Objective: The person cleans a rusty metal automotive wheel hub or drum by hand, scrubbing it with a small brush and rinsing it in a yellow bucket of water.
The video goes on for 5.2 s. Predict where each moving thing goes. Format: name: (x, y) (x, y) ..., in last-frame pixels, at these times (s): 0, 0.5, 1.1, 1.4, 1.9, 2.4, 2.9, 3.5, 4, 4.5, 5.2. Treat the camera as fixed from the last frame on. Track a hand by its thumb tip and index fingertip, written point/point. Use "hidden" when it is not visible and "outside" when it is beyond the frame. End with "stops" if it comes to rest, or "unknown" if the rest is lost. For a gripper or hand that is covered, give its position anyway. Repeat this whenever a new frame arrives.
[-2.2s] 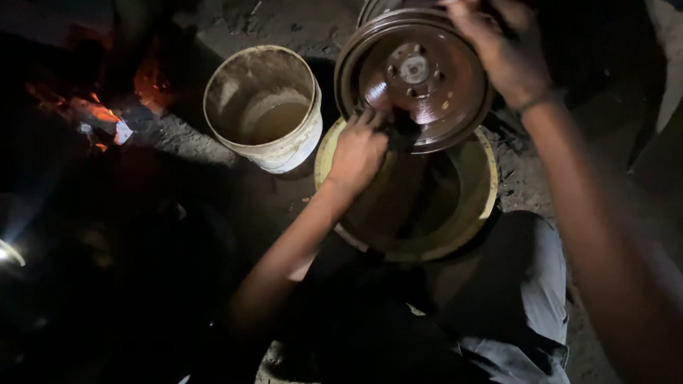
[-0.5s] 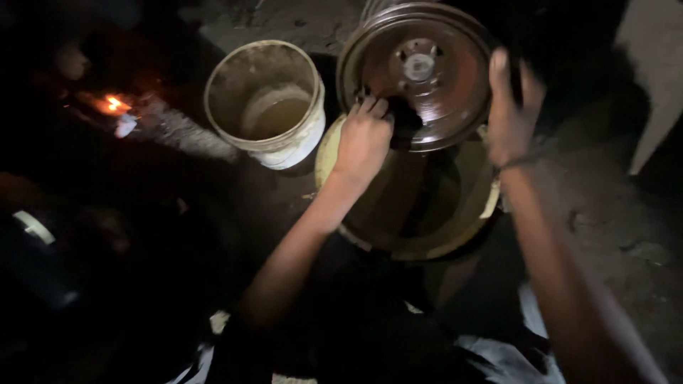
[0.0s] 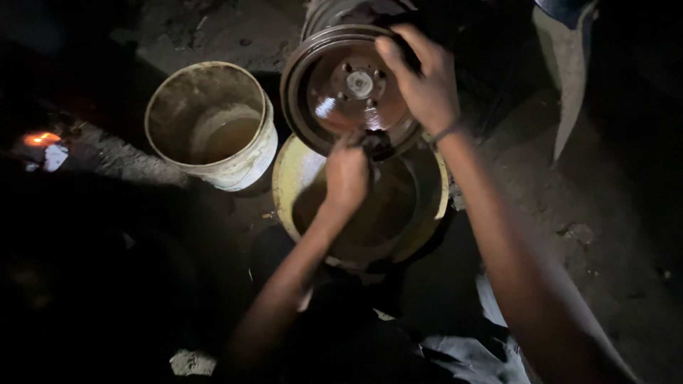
rusty metal brake drum: (357, 92) (365, 91) (368, 101) (370, 103) (353, 106) (383, 99) (372, 101) (367, 105) (374, 95) (390, 95) (378, 104)
small dark scrubbing pad: (372, 140) (365, 140) (369, 153) (387, 148) (364, 156) (364, 151) (361, 145) (376, 157) (375, 150) (364, 141) (377, 157)
left hand: (358, 164)/(360, 153) (356, 167)/(363, 155) (362, 177)/(369, 151) (369, 183)/(379, 156) (357, 183)/(360, 162) (361, 174)/(364, 168) (363, 164)/(370, 151) (367, 177)/(375, 157) (370, 168)/(371, 148) (361, 167)/(365, 155) (357, 174)/(361, 167)
right hand: (383, 52)/(386, 34) (373, 27)/(366, 21) (420, 62)/(439, 66) (430, 75)/(425, 75) (377, 46)/(383, 56) (376, 54)/(382, 37) (333, 57)/(335, 46) (451, 88)/(445, 100) (436, 63)/(440, 49) (408, 46)/(405, 67) (402, 55)/(386, 60)

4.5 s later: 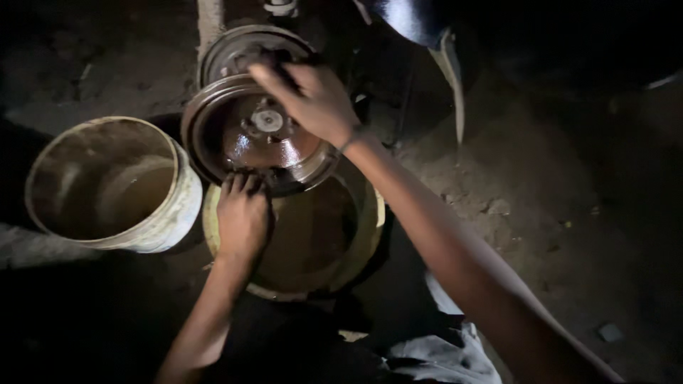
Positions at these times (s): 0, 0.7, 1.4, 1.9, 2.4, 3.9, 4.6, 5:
rusty metal brake drum: (264, 130) (253, 141) (255, 140) (263, 138) (269, 147) (261, 141) (269, 135) (244, 143)
small dark scrubbing pad: (259, 176) (281, 186) (289, 186) (268, 182) (280, 193) (301, 178) (270, 180) (284, 178)
left hand: (265, 202)/(264, 189) (266, 208)/(268, 200) (278, 208)/(284, 189) (261, 202)/(264, 200) (266, 222)/(269, 209) (296, 194)/(304, 171) (269, 206)/(265, 203) (271, 196)/(282, 180)
right hand: (260, 83)/(273, 100) (255, 94)/(252, 97) (311, 105)/(301, 94) (255, 104)/(250, 85) (288, 105)/(284, 84) (264, 80)/(249, 83) (290, 72)/(258, 67) (320, 121)/(315, 110)

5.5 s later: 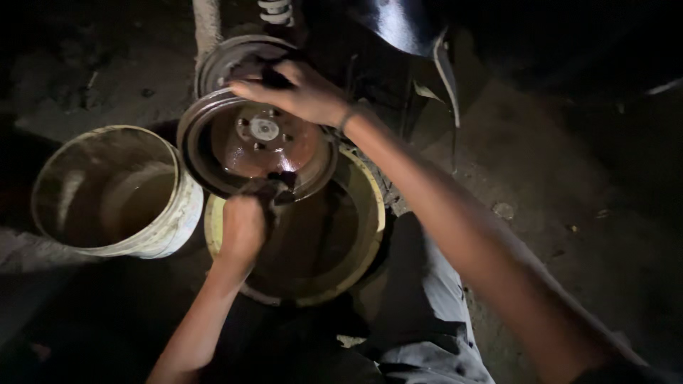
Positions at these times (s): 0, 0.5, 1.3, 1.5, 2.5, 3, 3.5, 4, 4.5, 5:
small dark scrubbing pad: (275, 188) (277, 187) (276, 187) (301, 175) (251, 184) (290, 182) (280, 193) (288, 186) (290, 169) (277, 250)
left hand: (269, 211)/(277, 189) (271, 211)/(274, 196) (286, 220)/(275, 181) (313, 221)/(299, 172) (268, 210)/(269, 187) (279, 201)/(280, 205) (276, 212)/(286, 192) (275, 205)/(282, 202) (282, 189)/(286, 186) (272, 249)/(275, 242)
right hand: (253, 101)/(250, 88) (230, 114)/(227, 91) (265, 115)/(271, 82) (272, 112)/(281, 79) (267, 92)/(272, 81) (231, 96)/(237, 78) (259, 98)/(269, 81) (257, 96)/(278, 78) (279, 99)/(298, 89) (290, 98)/(304, 90)

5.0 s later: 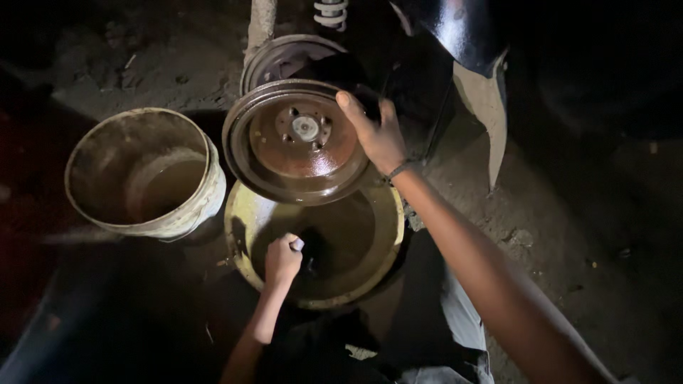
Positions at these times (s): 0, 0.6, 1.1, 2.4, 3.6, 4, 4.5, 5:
rusty metal brake drum: (300, 140) (306, 142) (305, 133) (304, 136) (289, 129) (299, 139) (303, 124) (297, 123)
small dark scrubbing pad: (298, 246) (355, 248) (326, 138) (348, 173) (302, 180) (316, 184) (316, 169) (300, 172)
left hand: (293, 246)/(296, 239) (354, 241)/(357, 233) (313, 149)/(333, 134) (353, 203)/(342, 169) (327, 233)/(313, 178) (328, 227)/(322, 177) (328, 228)/(319, 180) (306, 220)/(304, 176)
right hand: (344, 101)/(353, 93) (362, 110)/(375, 102) (357, 101)/(363, 88) (373, 120)/(380, 118) (338, 102)/(335, 93) (332, 94)/(328, 79) (360, 137)/(376, 118) (328, 96)/(332, 86)

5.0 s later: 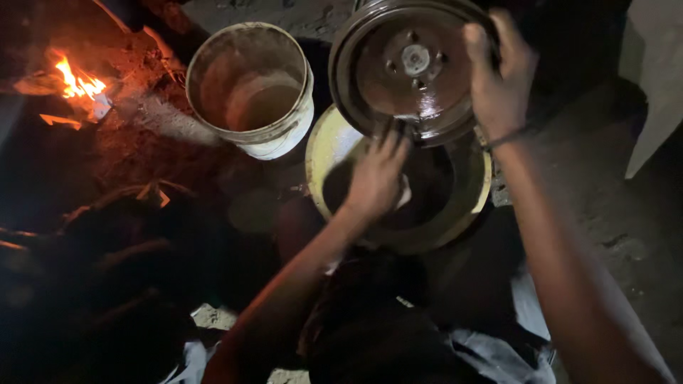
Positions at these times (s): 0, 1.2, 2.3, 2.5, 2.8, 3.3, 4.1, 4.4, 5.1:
rusty metal brake drum: (414, 68) (421, 82) (406, 82) (432, 86) (419, 82) (431, 83) (425, 88) (423, 84) (417, 92)
small dark scrubbing pad: (396, 126) (413, 139) (388, 134) (382, 135) (415, 145) (388, 140) (399, 146) (392, 146) (366, 136)
left hand: (388, 178)/(400, 130) (410, 192)/(418, 142) (394, 172)/(407, 141) (376, 174)/(389, 142) (400, 177)/(408, 145) (383, 161)/(393, 146) (378, 177)/(393, 151) (380, 159)/(382, 156) (362, 163)/(374, 144)
right hand: (464, 40)/(466, 32) (464, 39)/(466, 18) (505, 135)/(508, 127) (517, 45)/(488, 29) (509, 98)/(501, 91) (481, 67)/(490, 42) (518, 116)/(503, 102) (477, 57)/(485, 34) (512, 59)/(483, 37)

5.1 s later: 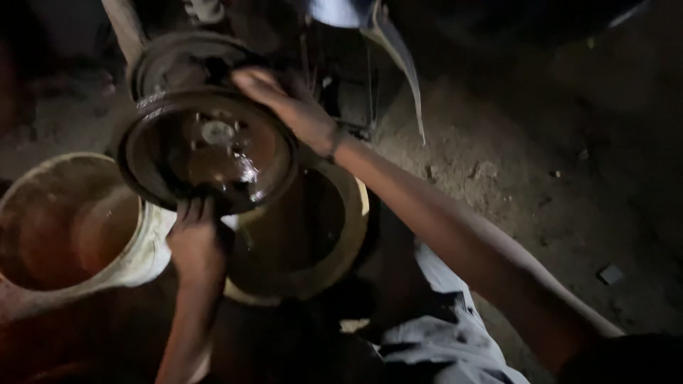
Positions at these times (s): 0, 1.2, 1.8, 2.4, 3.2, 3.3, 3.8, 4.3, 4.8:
rusty metal brake drum: (207, 149) (225, 144) (208, 141) (227, 145) (240, 141) (231, 136) (216, 144) (229, 150) (228, 145)
small dark scrubbing pad: (205, 199) (214, 197) (272, 179) (231, 199) (241, 197) (237, 188) (246, 197) (276, 191) (280, 183)
left hand: (217, 224)/(217, 202) (230, 210)/(221, 186) (273, 199)/(263, 186) (248, 220)/(239, 191) (236, 215)/(240, 200) (242, 206)/(243, 194) (259, 204)/(254, 186) (277, 212)/(272, 187) (269, 205)/(267, 191)
right hand: (260, 90)/(240, 78) (337, 128)/(333, 129) (278, 110)/(278, 109) (219, 104)/(215, 88) (259, 106)/(262, 77) (267, 103)/(272, 78) (296, 90)/(298, 83) (320, 151)/(316, 155) (301, 113)/(302, 142)

